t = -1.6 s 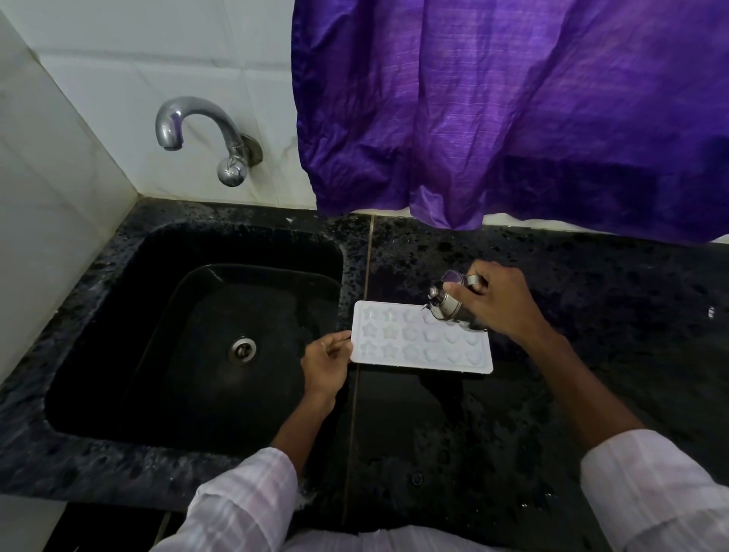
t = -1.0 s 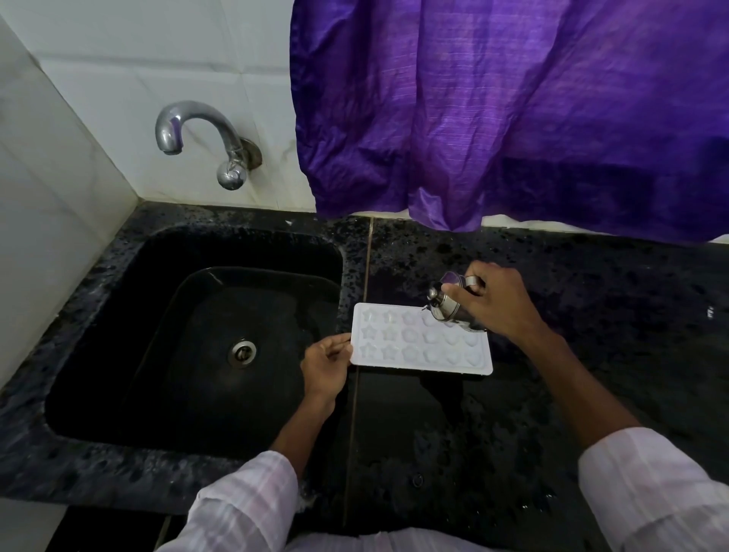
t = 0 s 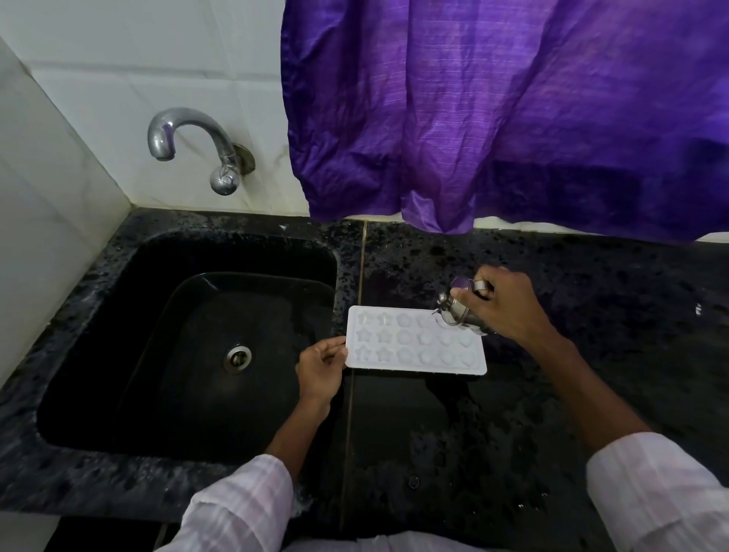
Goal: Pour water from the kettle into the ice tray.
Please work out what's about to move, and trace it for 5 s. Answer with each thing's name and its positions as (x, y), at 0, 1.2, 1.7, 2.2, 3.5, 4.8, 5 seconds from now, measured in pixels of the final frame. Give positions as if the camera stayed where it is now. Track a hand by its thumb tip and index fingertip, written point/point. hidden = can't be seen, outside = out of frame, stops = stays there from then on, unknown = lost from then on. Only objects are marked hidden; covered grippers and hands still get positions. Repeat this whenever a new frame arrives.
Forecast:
small steel kettle: (461, 305) (461, 325) (464, 328) (462, 335) (483, 344) (481, 321) (481, 319)
right hand: (455, 291)/(485, 298) (453, 314)/(485, 317) (458, 319)/(490, 322) (455, 325)/(488, 330) (472, 332)/(509, 338) (470, 310)/(501, 315) (471, 307)/(501, 312)

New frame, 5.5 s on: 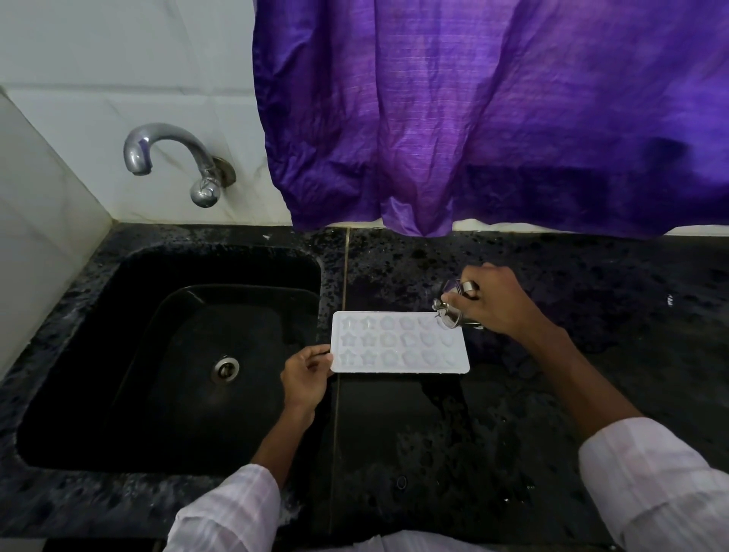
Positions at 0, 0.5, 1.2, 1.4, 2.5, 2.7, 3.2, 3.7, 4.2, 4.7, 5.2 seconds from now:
small steel kettle: (456, 306) (455, 301) (460, 302) (467, 304) (476, 316) (477, 321) (477, 328) (475, 333) (478, 342) (477, 337) (477, 331)
right hand: (445, 297)/(474, 299) (446, 293)/(472, 292) (452, 295)/(477, 294) (458, 297)/(485, 296) (466, 310)/(491, 309) (467, 317)/(493, 316) (467, 324)/(496, 322) (462, 334)/(493, 329) (465, 347)/(492, 340) (465, 342)/(495, 338) (464, 336)/(495, 331)

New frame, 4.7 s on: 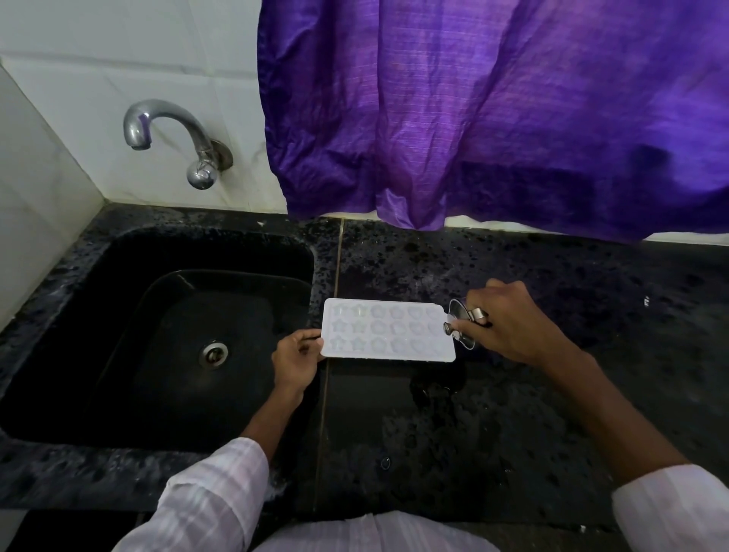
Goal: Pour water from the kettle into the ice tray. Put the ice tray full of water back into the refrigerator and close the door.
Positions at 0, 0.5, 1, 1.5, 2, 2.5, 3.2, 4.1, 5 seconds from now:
small steel kettle: (465, 324) (465, 318) (470, 306) (454, 316) (380, 385) (345, 391) stops
white plastic ice tray: (387, 330) (387, 330) (387, 330) (387, 330) (387, 330) (387, 330) (387, 330) (395, 327) (464, 344)
left hand: (320, 343)/(321, 336) (321, 342)/(322, 336) (320, 342)/(321, 335) (316, 340)/(320, 337) (320, 362)/(331, 359) (316, 389)/(313, 374) (318, 324)/(314, 317) (329, 325)/(328, 313) (377, 323)/(377, 308)
right hand: (453, 328)/(481, 324) (452, 322)/(482, 318) (458, 309)/(486, 306) (442, 322)/(468, 319) (398, 361)/(414, 386) (370, 383)/(371, 386) (462, 329)/(467, 326) (461, 324)/(455, 332) (552, 349)/(537, 351)

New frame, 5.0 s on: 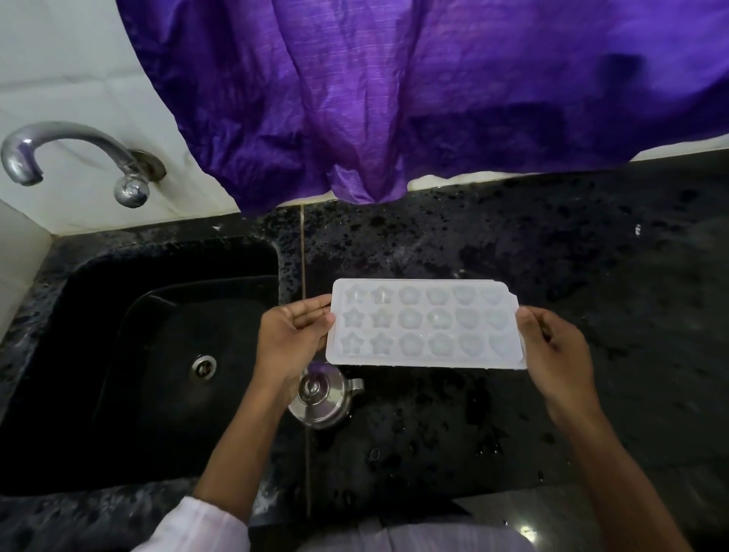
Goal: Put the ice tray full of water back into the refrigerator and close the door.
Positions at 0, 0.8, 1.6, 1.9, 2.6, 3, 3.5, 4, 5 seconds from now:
white plastic ice tray: (425, 323) (486, 483) outside outside outside hidden hidden hidden hidden
left hand: (332, 317)/(332, 300) (399, 408)/(408, 386) outside outside outside unknown
right hand: (521, 310)/(506, 314) outside outside outside unknown

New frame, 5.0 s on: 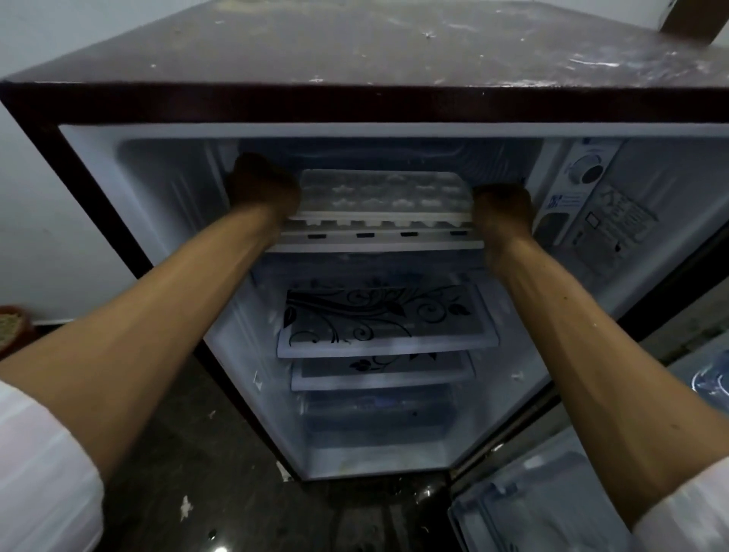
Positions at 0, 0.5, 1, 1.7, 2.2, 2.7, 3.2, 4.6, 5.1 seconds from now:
white plastic ice tray: (384, 196) (384, 191) (384, 187) (377, 182) stops
maroon refrigerator door: (604, 478) (604, 478) (604, 478) (604, 478) (604, 478) (604, 478) (604, 478) outside outside

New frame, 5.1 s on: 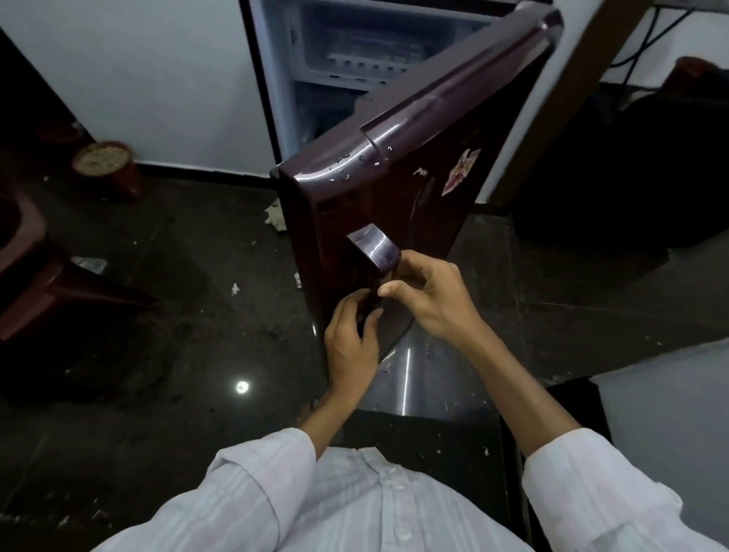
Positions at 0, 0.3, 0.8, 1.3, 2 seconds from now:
maroon refrigerator door: (404, 199) (383, 164) (365, 128) (357, 103) (364, 100)
left hand: (375, 310)/(368, 290) (311, 263)/(307, 247) (264, 190)/(263, 176) (256, 141)/(260, 131) (267, 139)/(246, 117)
right hand: (379, 287)/(379, 272) (306, 235)/(305, 219) (255, 158)/(257, 145) (248, 110)/(252, 105) (277, 124)/(283, 120)

